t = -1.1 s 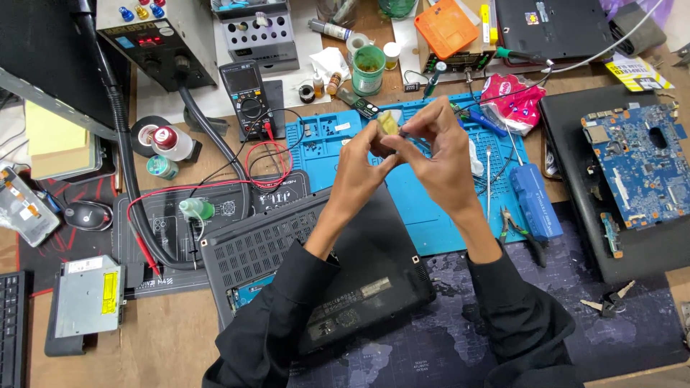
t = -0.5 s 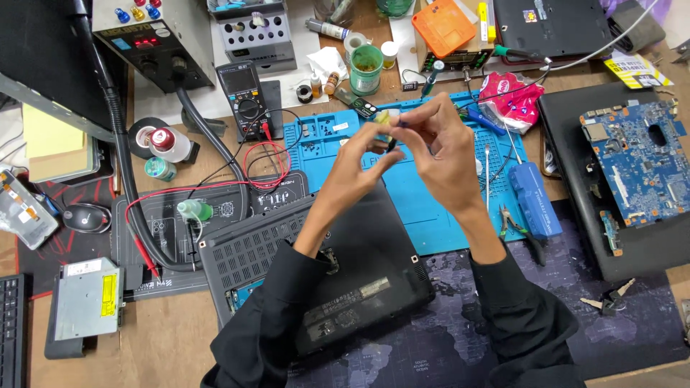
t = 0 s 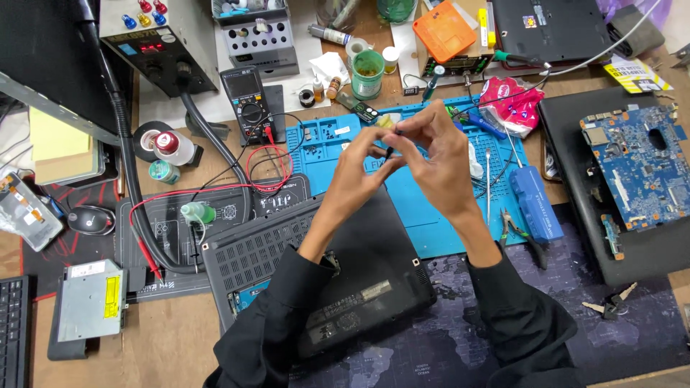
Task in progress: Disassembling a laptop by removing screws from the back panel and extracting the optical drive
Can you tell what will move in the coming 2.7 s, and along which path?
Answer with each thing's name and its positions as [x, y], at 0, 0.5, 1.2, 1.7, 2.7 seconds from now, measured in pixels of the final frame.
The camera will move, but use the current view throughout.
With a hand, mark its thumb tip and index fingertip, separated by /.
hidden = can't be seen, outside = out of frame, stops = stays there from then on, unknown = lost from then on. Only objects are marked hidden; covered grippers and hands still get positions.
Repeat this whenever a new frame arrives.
black precision screwdriver: [391, 147] [390, 142] [400, 138] [407, 142] [408, 143]
left hand: [405, 156]/[399, 138] [399, 158]/[396, 146] [406, 169]/[389, 149] [388, 166]/[384, 158] [377, 182]/[380, 175]
right hand: [390, 136]/[403, 128] [392, 134]/[398, 121] [398, 142]/[406, 119] [395, 150]/[419, 122] [415, 142]/[430, 127]

